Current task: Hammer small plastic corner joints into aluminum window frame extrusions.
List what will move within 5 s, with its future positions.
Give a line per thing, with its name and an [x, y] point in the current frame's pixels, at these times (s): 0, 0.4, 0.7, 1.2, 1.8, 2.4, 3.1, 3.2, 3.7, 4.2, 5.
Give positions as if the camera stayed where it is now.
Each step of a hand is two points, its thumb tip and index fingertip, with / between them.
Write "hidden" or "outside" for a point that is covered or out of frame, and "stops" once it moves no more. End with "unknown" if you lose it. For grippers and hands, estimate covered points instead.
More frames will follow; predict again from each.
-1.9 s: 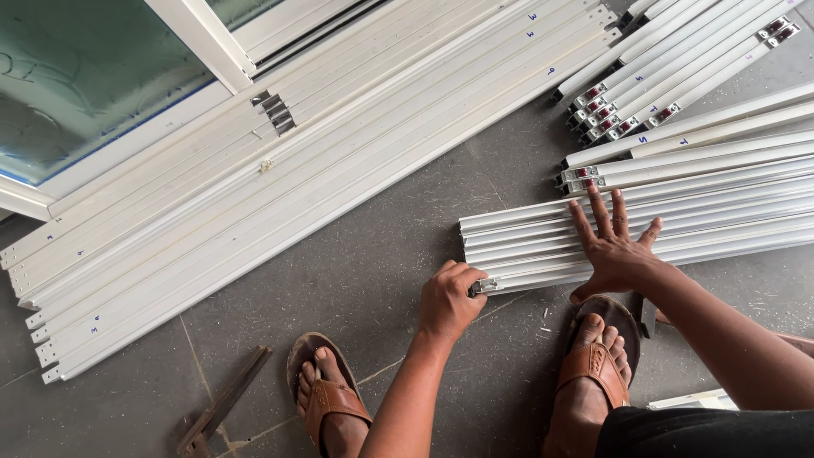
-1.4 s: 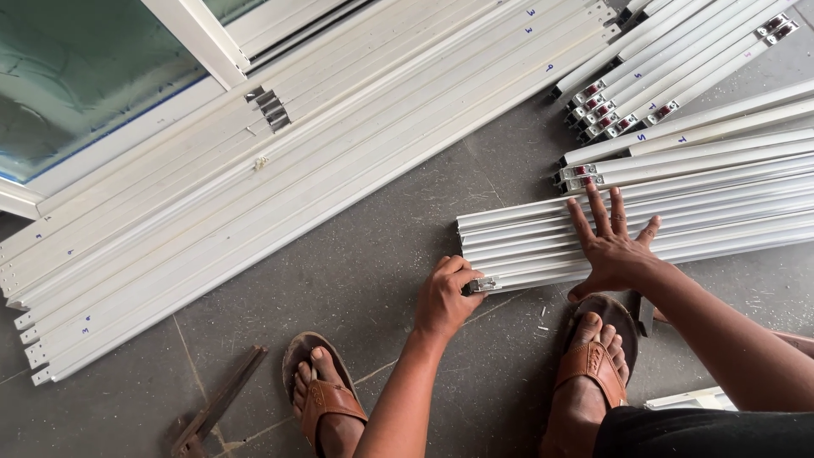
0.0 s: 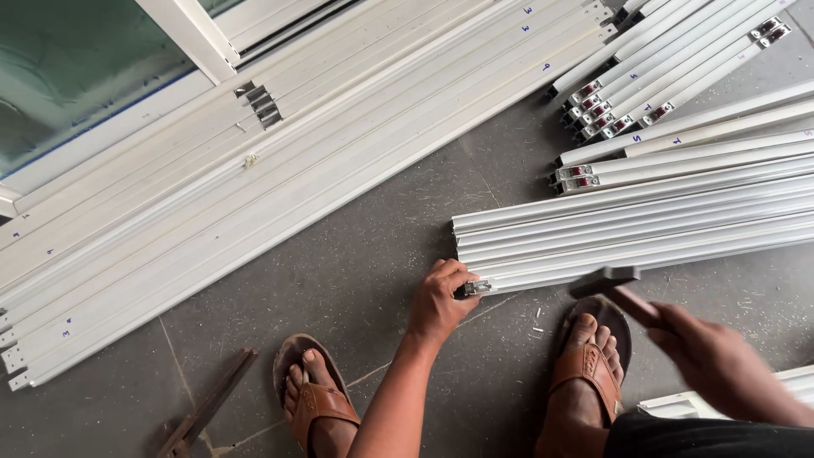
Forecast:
wooden-handled hammer: [642, 312] [548, 311] [566, 309] [531, 308] [561, 298] [564, 300] [566, 302] [565, 302] [554, 295] [542, 285] [561, 297]
small white and metal corner joint piece: [476, 288] [470, 290] [476, 291] [468, 290] [441, 246] [474, 274] [474, 274] [475, 274] [476, 273] [474, 274] [481, 287]
left hand: [480, 296]/[477, 278] [476, 293]/[474, 279] [476, 296]/[475, 280] [478, 297]/[479, 279] [453, 250]/[439, 240] [474, 279]/[473, 263] [476, 279]/[473, 264] [475, 280]/[473, 264] [477, 279]/[474, 262] [477, 278]/[474, 260] [476, 290]/[480, 275]
right hand: [646, 343]/[649, 323] [564, 330]/[566, 314] [567, 326]/[572, 307] [553, 323]/[558, 316] [571, 319]/[585, 322] [572, 326]/[582, 325] [568, 329]/[583, 333] [573, 332]/[585, 329] [570, 319]/[570, 292] [555, 306]/[564, 305] [570, 321]/[585, 326]

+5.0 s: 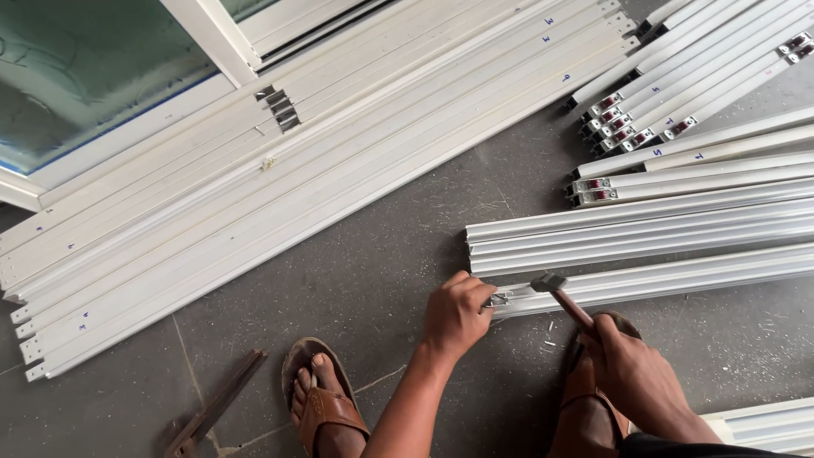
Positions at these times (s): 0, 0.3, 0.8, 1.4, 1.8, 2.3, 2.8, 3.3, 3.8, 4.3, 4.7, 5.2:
wooden-handled hammer: [577, 314] [573, 318] [572, 319] [571, 317] [573, 317] [574, 319] [572, 319] [574, 308] [552, 291] [543, 296] [585, 296] [582, 301]
small white and metal corner joint piece: [495, 300] [489, 298] [481, 269] [488, 268] [485, 265] [483, 265] [484, 268] [485, 270] [481, 271] [477, 273] [487, 271] [480, 245]
left hand: [490, 303]/[494, 289] [499, 306]/[494, 289] [487, 277]/[484, 258] [474, 261]/[482, 259] [482, 268]/[482, 258] [484, 272]/[479, 256] [483, 272]/[480, 258] [486, 275]/[484, 259] [485, 277]/[485, 260] [483, 280]/[483, 263] [489, 279]/[484, 260] [489, 253]/[477, 232]
right hand: [586, 340]/[601, 344] [582, 346]/[595, 348] [577, 346]/[593, 346] [576, 343]/[591, 346] [578, 344]/[593, 348] [576, 344]/[592, 349] [576, 344]/[593, 351] [580, 330]/[598, 338] [568, 314]/[579, 317] [555, 316]/[572, 319] [590, 318]/[602, 328] [583, 325]/[598, 328]

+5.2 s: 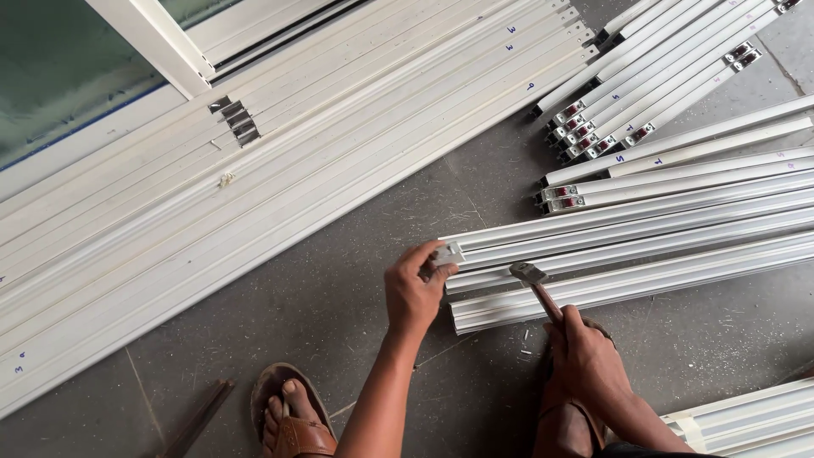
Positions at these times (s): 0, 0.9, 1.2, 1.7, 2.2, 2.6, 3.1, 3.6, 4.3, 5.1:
wooden-handled hammer: [549, 305] [566, 307] [560, 302] [549, 310] [548, 309] [522, 291] [511, 290] [546, 277] [531, 288] [531, 289]
small white and metal corner joint piece: [446, 256] [464, 263] [461, 258] [453, 266] [449, 268] [449, 267] [447, 266] [457, 258] [440, 229] [442, 232]
left hand: [456, 264]/[443, 242] [449, 271]/[446, 251] [452, 269]/[451, 250] [453, 270]/[454, 255] [455, 268]/[455, 256] [453, 269]/[454, 255] [452, 269]/[453, 254] [460, 271]/[456, 254] [458, 246]/[445, 230] [448, 246]/[448, 233]
right hand: [552, 329]/[566, 332] [545, 330]/[561, 329] [555, 331]/[566, 330] [555, 336]/[568, 336] [555, 332]/[564, 341] [543, 308]/[543, 300] [526, 309]/[524, 301] [554, 310]/[564, 319] [542, 321]/[555, 323] [543, 321]/[554, 327]

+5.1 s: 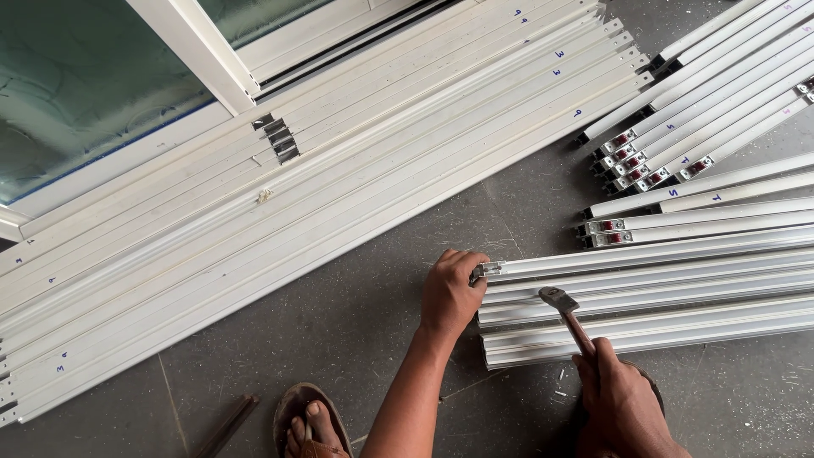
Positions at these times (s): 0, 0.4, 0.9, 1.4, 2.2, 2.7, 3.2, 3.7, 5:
wooden-handled hammer: [580, 335] [579, 333] [583, 336] [579, 313] [535, 302] [700, 421] [763, 446] stops
small white and metal corner joint piece: [488, 270] [486, 270] [489, 269] [487, 272] [474, 274] [487, 266] [366, 339] stops
rusty metal lever punch tool: [229, 426] [229, 426] [229, 426] [229, 426] [229, 426] [229, 426] [229, 426] [205, 394] [503, 225]
left hand: [484, 275]/[485, 262] [481, 274]/[483, 262] [480, 274]/[482, 263] [482, 274]/[483, 266] [482, 278]/[480, 270] [485, 273]/[478, 256] [355, 335]/[330, 315] [217, 390]/[212, 387] [495, 191]/[506, 221]
right hand: [581, 361]/[593, 368] [581, 362]/[593, 367] [578, 364]/[592, 371] [588, 349]/[595, 358] [542, 327]/[554, 329] [716, 451]/[721, 417] [698, 372]/[695, 278] [653, 370]/[617, 258] [650, 363]/[617, 257]

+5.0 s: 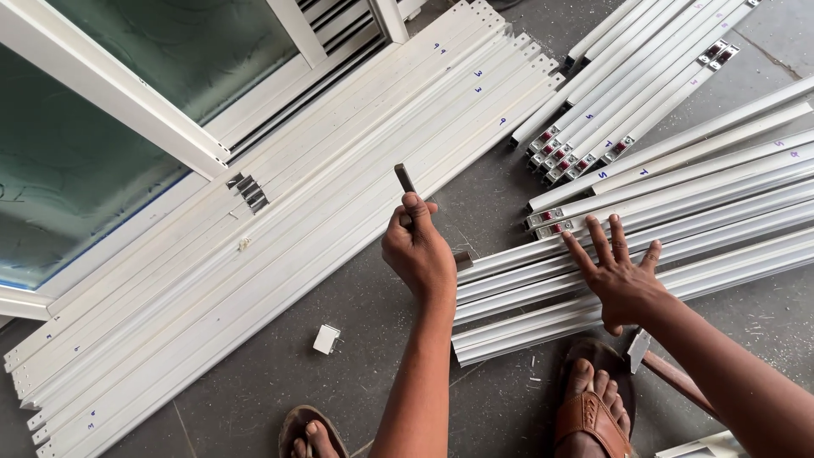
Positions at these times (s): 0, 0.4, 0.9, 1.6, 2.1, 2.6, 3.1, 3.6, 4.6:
rusty metal lever punch tool: [420, 223] [438, 240] [443, 253] [440, 253] [430, 249] [435, 258] [447, 256] [455, 258] [455, 282]
left hand: [412, 196]/[437, 220] [446, 248]/[396, 221] [444, 275]/[438, 215] [440, 263]/[450, 244] [422, 260]/[419, 192] [430, 260]/[457, 209] [450, 262]/[421, 200] [459, 268]/[429, 211] [457, 287]/[468, 268]

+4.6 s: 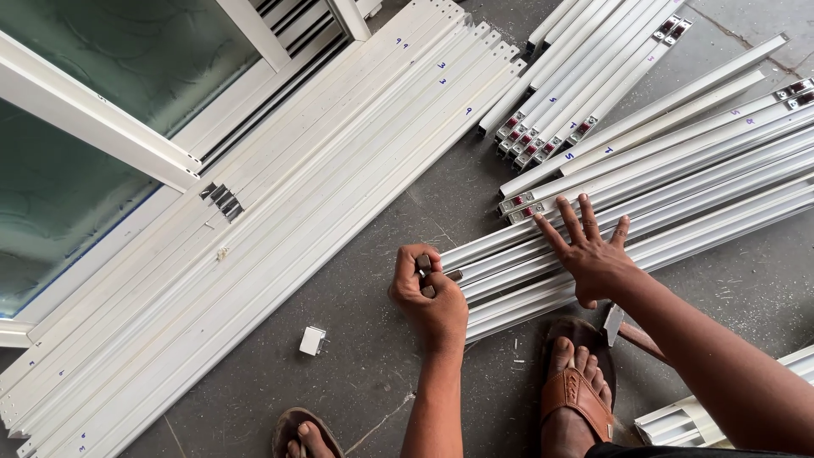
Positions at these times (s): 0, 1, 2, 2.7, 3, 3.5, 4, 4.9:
rusty metal lever punch tool: [426, 275] [428, 276] [433, 268] [351, 291] [395, 298] [427, 272] [435, 300] [438, 306]
left hand: [430, 280]/[439, 261] [421, 269]/[410, 209] [435, 280]/[442, 250] [350, 298]/[348, 239] [389, 300]/[399, 256] [429, 281]/[458, 233] [441, 317]/[418, 256] [438, 310]/[447, 289]

